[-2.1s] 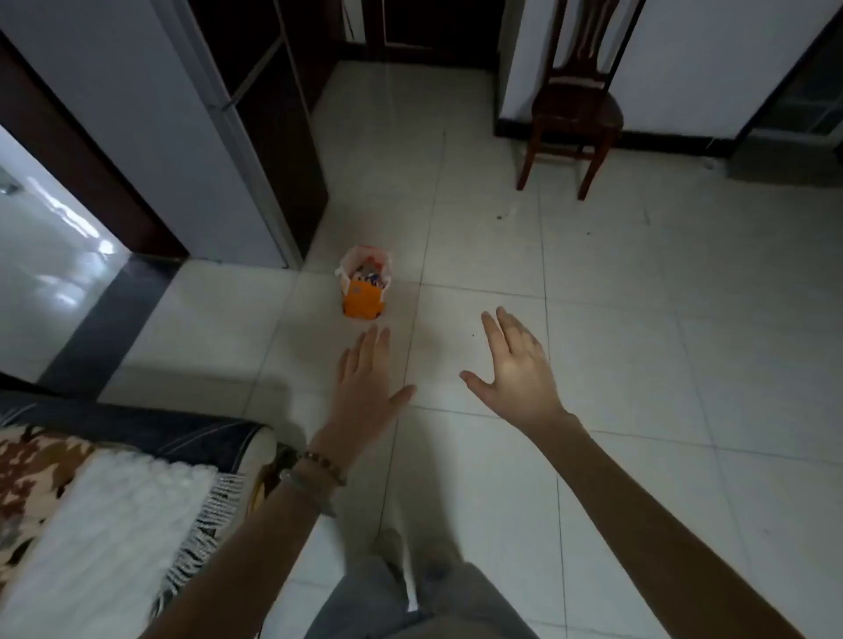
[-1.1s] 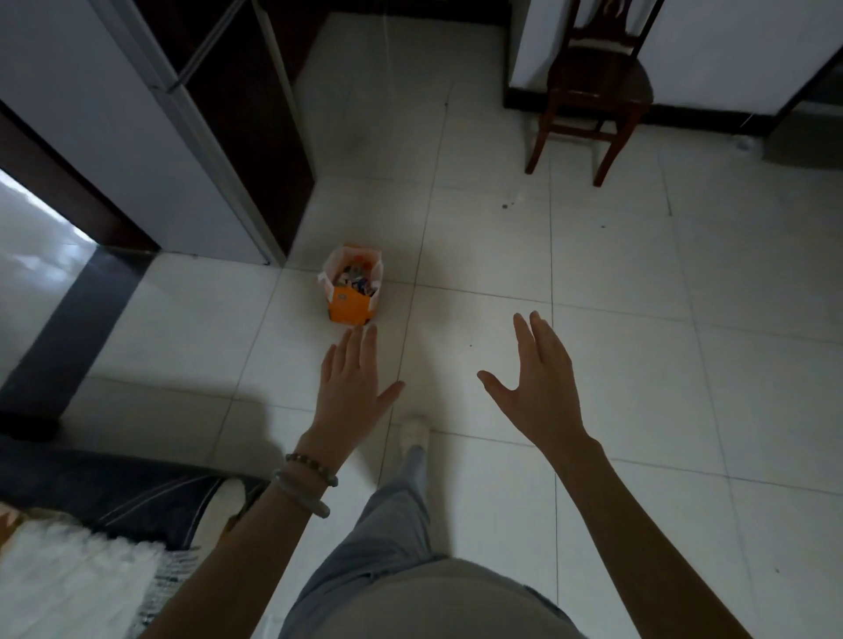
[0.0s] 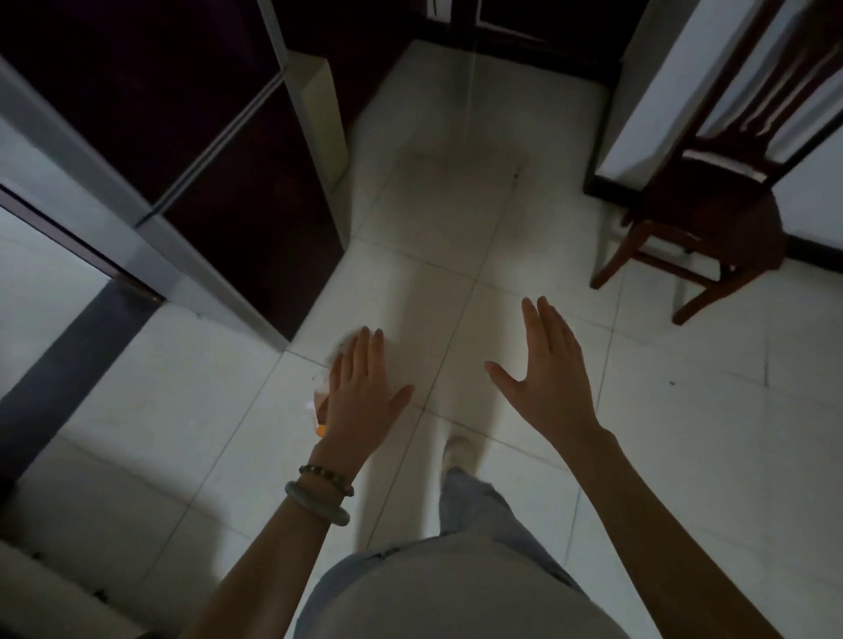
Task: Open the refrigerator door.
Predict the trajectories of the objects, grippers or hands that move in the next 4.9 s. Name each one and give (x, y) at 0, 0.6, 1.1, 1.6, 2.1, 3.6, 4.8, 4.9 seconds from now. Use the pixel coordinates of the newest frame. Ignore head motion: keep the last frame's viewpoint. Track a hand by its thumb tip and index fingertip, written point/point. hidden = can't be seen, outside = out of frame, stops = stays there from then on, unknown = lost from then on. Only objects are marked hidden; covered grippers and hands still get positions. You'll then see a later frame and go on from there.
dark red upper refrigerator door: (148, 82) (148, 82) (148, 82) (148, 82) (148, 82) outside outside outside
left hand: (412, 383)/(374, 330) (372, 249)/(323, 218) (308, 160)/(256, 133) (220, 116)/(147, 95) outside outside (403, 34)/outside (424, 33)/outside
right hand: (484, 360)/(528, 299) (451, 208)/(466, 150) (354, 122)/(350, 68) (282, 102)/(249, 45) outside outside (413, 3)/outside (430, 1)/outside

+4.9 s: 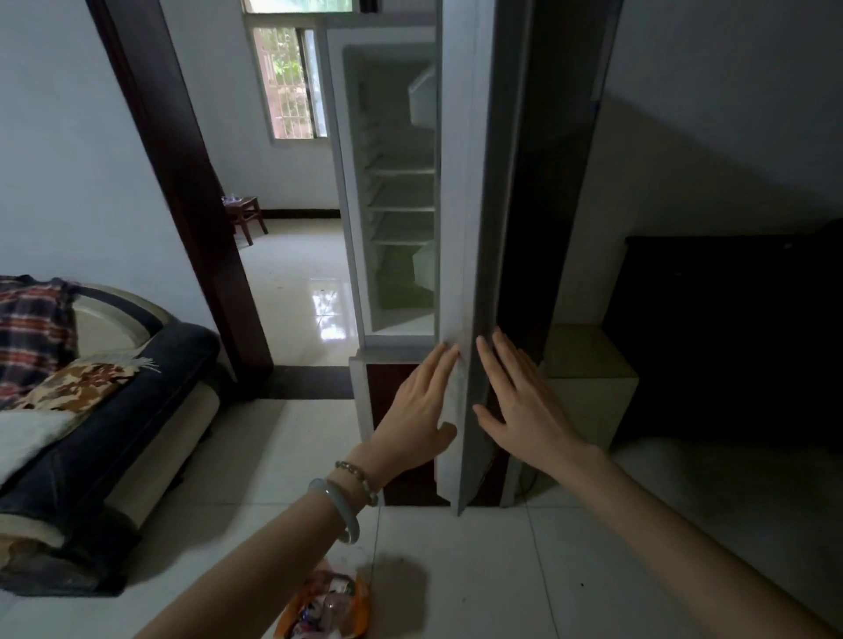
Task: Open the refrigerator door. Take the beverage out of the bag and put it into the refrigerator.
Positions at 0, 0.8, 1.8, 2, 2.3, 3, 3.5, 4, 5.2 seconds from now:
dark red upper refrigerator door: (516, 217) (596, 241) (679, 225) (697, 220) (707, 209) (703, 203) (622, 270) stops
left hand: (454, 421)/(454, 344) (521, 352)/(525, 287) (690, 347)/(727, 285) (679, 335)/(712, 276) (705, 325)/(739, 270) (707, 319)/(730, 263) (675, 350)/(690, 303) (460, 438)/(447, 388) (301, 604)/(289, 575)
right hand: (468, 407)/(481, 334) (598, 435)/(612, 365) (777, 430)/(816, 367) (808, 428)/outside (834, 414)/outside (807, 400)/outside (742, 398)/(779, 345) (508, 440)/(508, 390) (325, 561)/(316, 537)

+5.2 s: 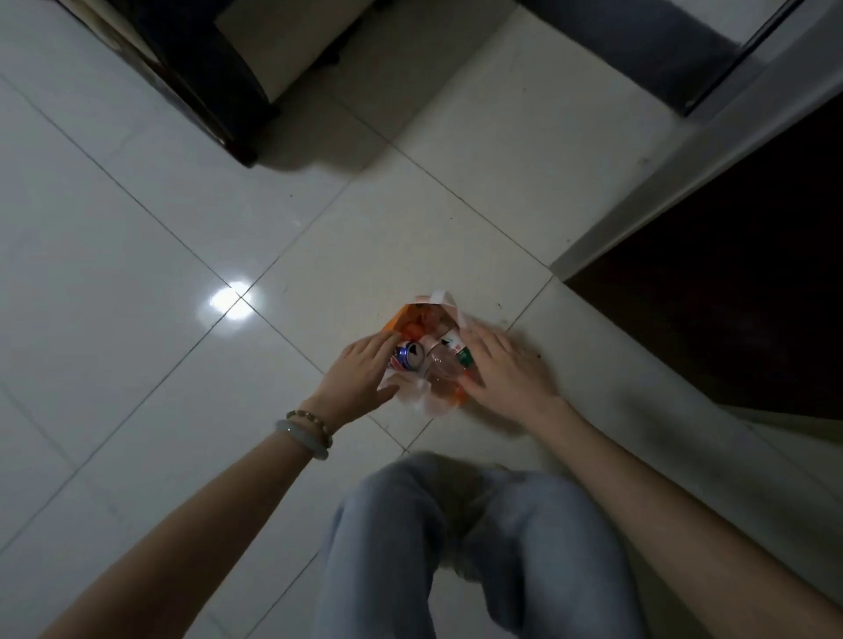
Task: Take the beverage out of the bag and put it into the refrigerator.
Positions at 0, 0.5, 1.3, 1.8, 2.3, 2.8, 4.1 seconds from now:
blue Pepsi can: (408, 356) hidden hidden (382, 344) (474, 332) hidden hidden
red-capped water bottle with red and white label: (444, 365) (439, 361) (434, 358) (421, 338) (810, 382) hidden hidden
left hand: (397, 388)/(399, 336) (419, 381)/(434, 346) (402, 369)/(412, 344) (383, 364)/(381, 326) (479, 422)/(441, 302) unknown
right hand: (458, 372)/(463, 320) (446, 359)/(451, 345) (433, 372)/(446, 347) (416, 336)/(428, 330) outside unknown

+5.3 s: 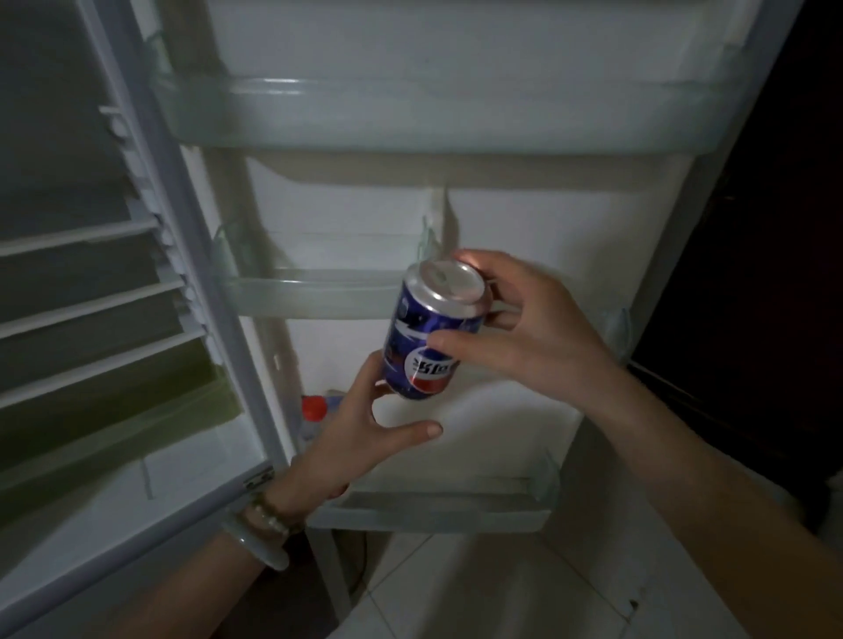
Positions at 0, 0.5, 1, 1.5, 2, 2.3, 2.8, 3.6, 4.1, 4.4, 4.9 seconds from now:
blue Pepsi can: (432, 329) (490, 298) (480, 300) stops
left hand: (446, 424)/(416, 348) (440, 445)/(416, 385) (436, 479)/(402, 402) outside/(289, 558) outside outside outside outside outside outside outside
right hand: (424, 339)/(442, 258) (473, 299)/(495, 246) (467, 308)/(512, 219) (357, 616)/(334, 511) outside outside outside outside outside outside outside

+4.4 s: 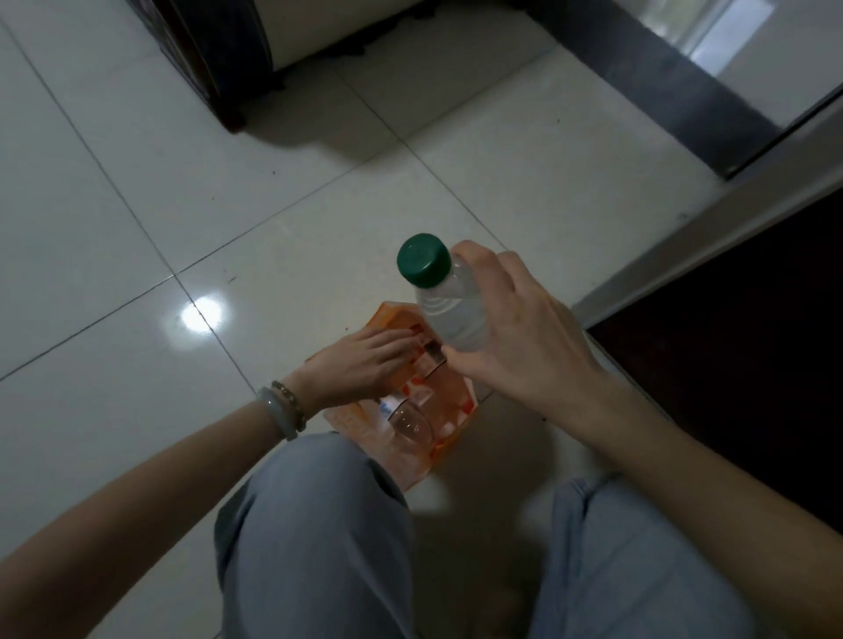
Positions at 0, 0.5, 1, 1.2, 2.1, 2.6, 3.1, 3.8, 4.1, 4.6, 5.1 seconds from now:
green-capped water bottle: (454, 306) (530, 347) (527, 342) (526, 337) hidden hidden hidden hidden hidden hidden hidden
red-capped water bottle with blue and red label: (400, 416) (395, 410) (409, 404) (398, 378) hidden hidden hidden hidden hidden hidden hidden
left hand: (381, 392)/(407, 355) (411, 436)/(432, 398) (423, 420)/(424, 383) (412, 397)/(412, 349) unknown
right hand: (448, 349)/(453, 254) (527, 378)/(541, 303) (535, 381)/(555, 303) (537, 374)/(563, 288) unknown

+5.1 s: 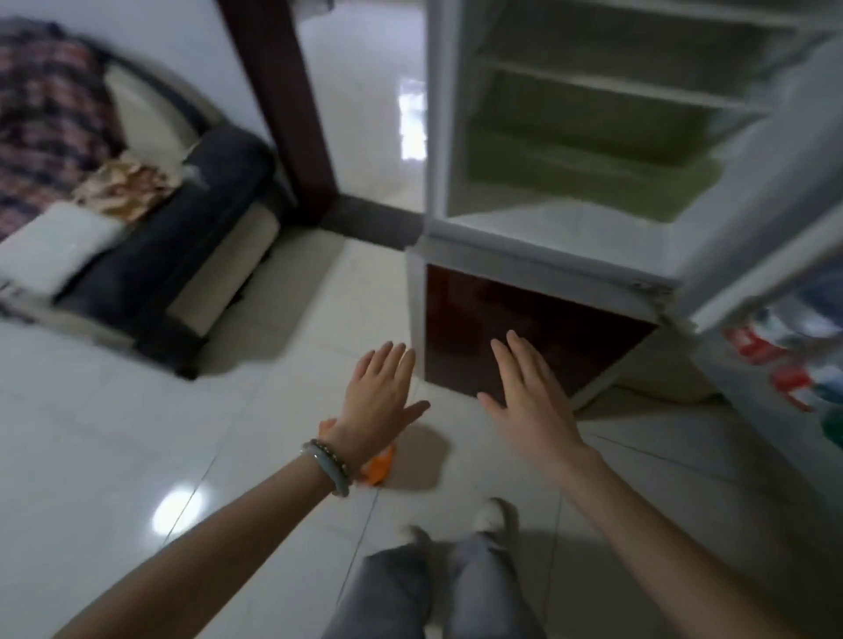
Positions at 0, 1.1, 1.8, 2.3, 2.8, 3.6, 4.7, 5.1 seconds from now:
white-capped clear bottle: hidden (354, 458) (371, 461) (357, 462) (340, 464) (290, 455) outside outside
red-capped water bottle with red and white label: (358, 434) (358, 434) (357, 434) (353, 436) (348, 439) (334, 418) outside outside
left hand: (423, 411)/(405, 358) (345, 470)/(345, 453) (376, 462)/(373, 452) unknown
right hand: (484, 402)/(500, 349) (353, 450)/(343, 434) (364, 440)/(364, 435) unknown

